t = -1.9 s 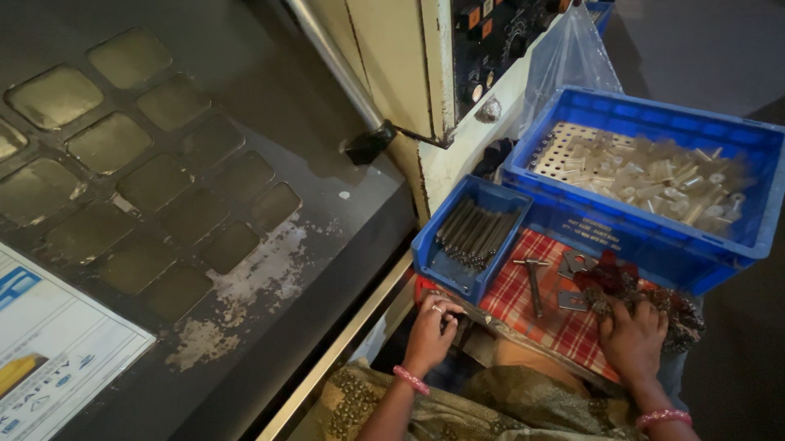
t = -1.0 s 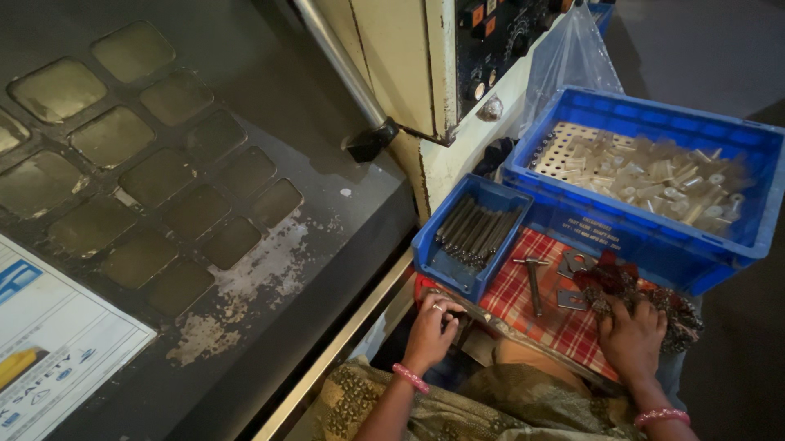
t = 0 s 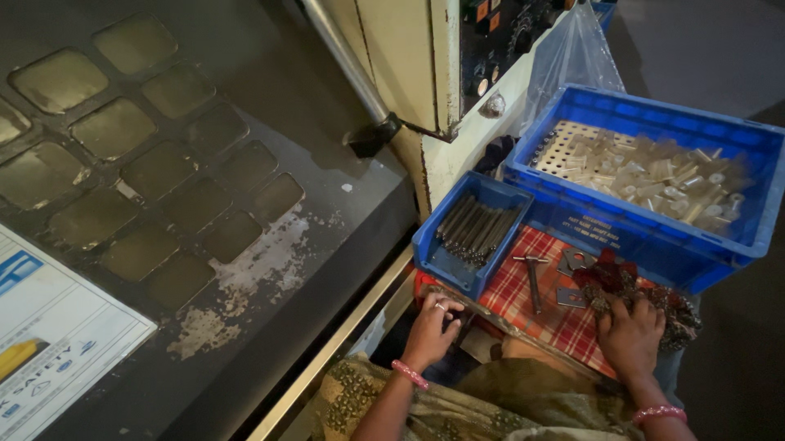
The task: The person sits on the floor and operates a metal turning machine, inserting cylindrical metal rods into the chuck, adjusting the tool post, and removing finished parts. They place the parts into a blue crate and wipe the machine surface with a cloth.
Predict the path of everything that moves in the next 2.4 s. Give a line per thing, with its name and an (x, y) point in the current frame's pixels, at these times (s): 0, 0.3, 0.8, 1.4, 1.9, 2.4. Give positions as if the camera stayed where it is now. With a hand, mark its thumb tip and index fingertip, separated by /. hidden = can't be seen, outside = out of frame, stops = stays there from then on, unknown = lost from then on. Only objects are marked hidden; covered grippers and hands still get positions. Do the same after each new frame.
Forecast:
left hand: (459, 322)/(459, 309) (459, 323)/(459, 309) (461, 326)/(460, 311) (462, 329)/(461, 313) (462, 328)/(461, 312) (450, 308)/(451, 297)
right hand: (606, 313)/(612, 295) (606, 314)/(613, 295) (607, 313)/(612, 294) (607, 314)/(613, 294) (606, 312)/(613, 291) (562, 304)/(563, 285)

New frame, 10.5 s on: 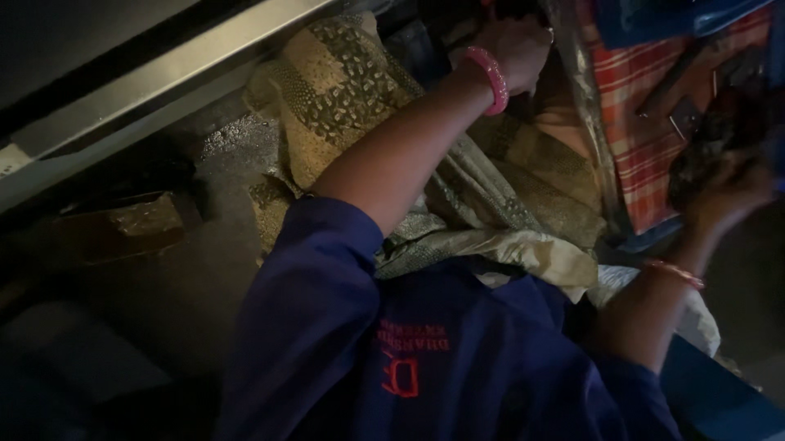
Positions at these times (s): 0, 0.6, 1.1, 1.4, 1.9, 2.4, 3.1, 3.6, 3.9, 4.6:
left hand: (528, 78)/(531, 49) (526, 41)/(530, 35) (523, 48)/(521, 29) (512, 45)/(513, 24) (506, 27)/(508, 9) (504, 53)/(508, 33) (492, 64)/(492, 45) (492, 65)/(494, 44) (490, 66)/(493, 47) (499, 71)/(503, 47)

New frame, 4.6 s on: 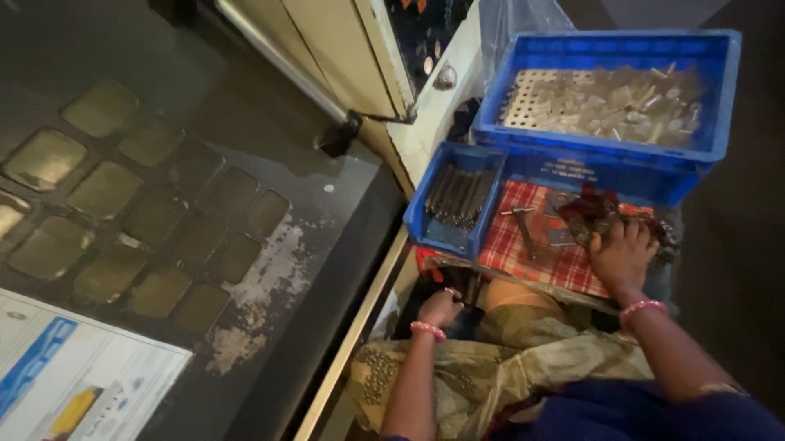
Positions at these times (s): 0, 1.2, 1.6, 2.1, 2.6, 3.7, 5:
left hand: (470, 301)/(464, 290) (522, 409)/(524, 410) (529, 412)/(529, 416) (531, 378)/(532, 385) stops
right hand: (589, 228)/(616, 200) (605, 233)/(635, 214) (613, 232)/(652, 213) (616, 231)/(655, 214) (613, 232)/(651, 214) (614, 232)/(654, 216) (616, 232)/(656, 217)

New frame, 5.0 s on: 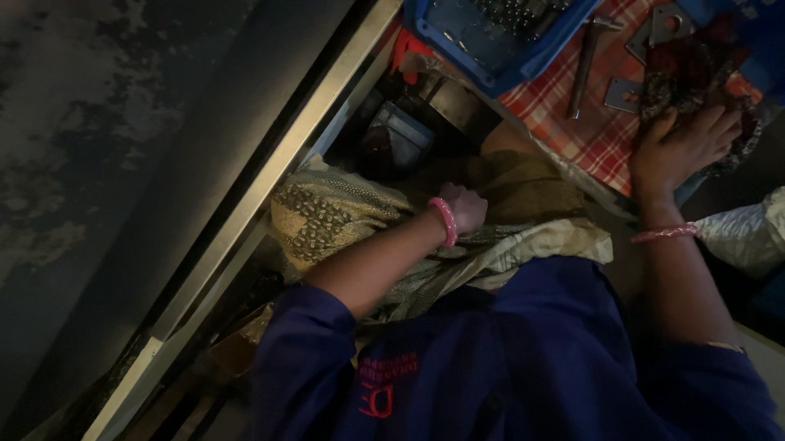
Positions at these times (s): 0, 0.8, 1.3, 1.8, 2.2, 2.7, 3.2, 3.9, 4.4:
dark sliding machine door with grid window: (86, 110) (86, 110) (86, 110) (86, 110) (86, 110) (86, 110) (86, 110) (86, 110) outside
left hand: (474, 214)/(472, 216) (475, 212)/(472, 215) (476, 215)/(473, 217) (469, 202)/(466, 203) (458, 180)/(459, 177) (447, 161)/(446, 159) (441, 161)/(441, 157) (469, 138)/(488, 136) unknown
right hand: (674, 96)/(732, 91) (672, 95)/(728, 82) (671, 95)/(731, 85) (657, 102)/(707, 87) (654, 95)/(712, 78) (653, 94)/(711, 69) (652, 90)/(711, 65) (655, 84)/(711, 66) (669, 74)/(729, 55)

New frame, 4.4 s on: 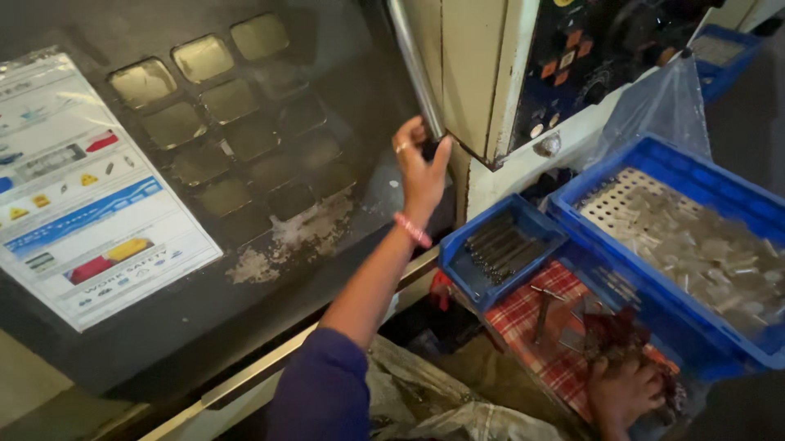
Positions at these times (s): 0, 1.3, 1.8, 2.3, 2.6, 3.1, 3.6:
dark sliding machine door with grid window: (251, 138) (167, 175) (176, 176) (140, 195) (112, 223) (152, 206) (113, 264)
left hand: (446, 142)/(422, 124) (380, 161)/(369, 149) (397, 159)/(383, 149) (369, 177)/(357, 166) (318, 200)/(308, 187) (289, 213)/(277, 199) (250, 239)/(238, 226)
right hand: (600, 347)/(637, 345) (604, 357)/(640, 351) (616, 358)/(657, 346) (630, 358)/(669, 350) (626, 363)/(664, 354) (617, 366)/(655, 353) (667, 359)/(697, 345)

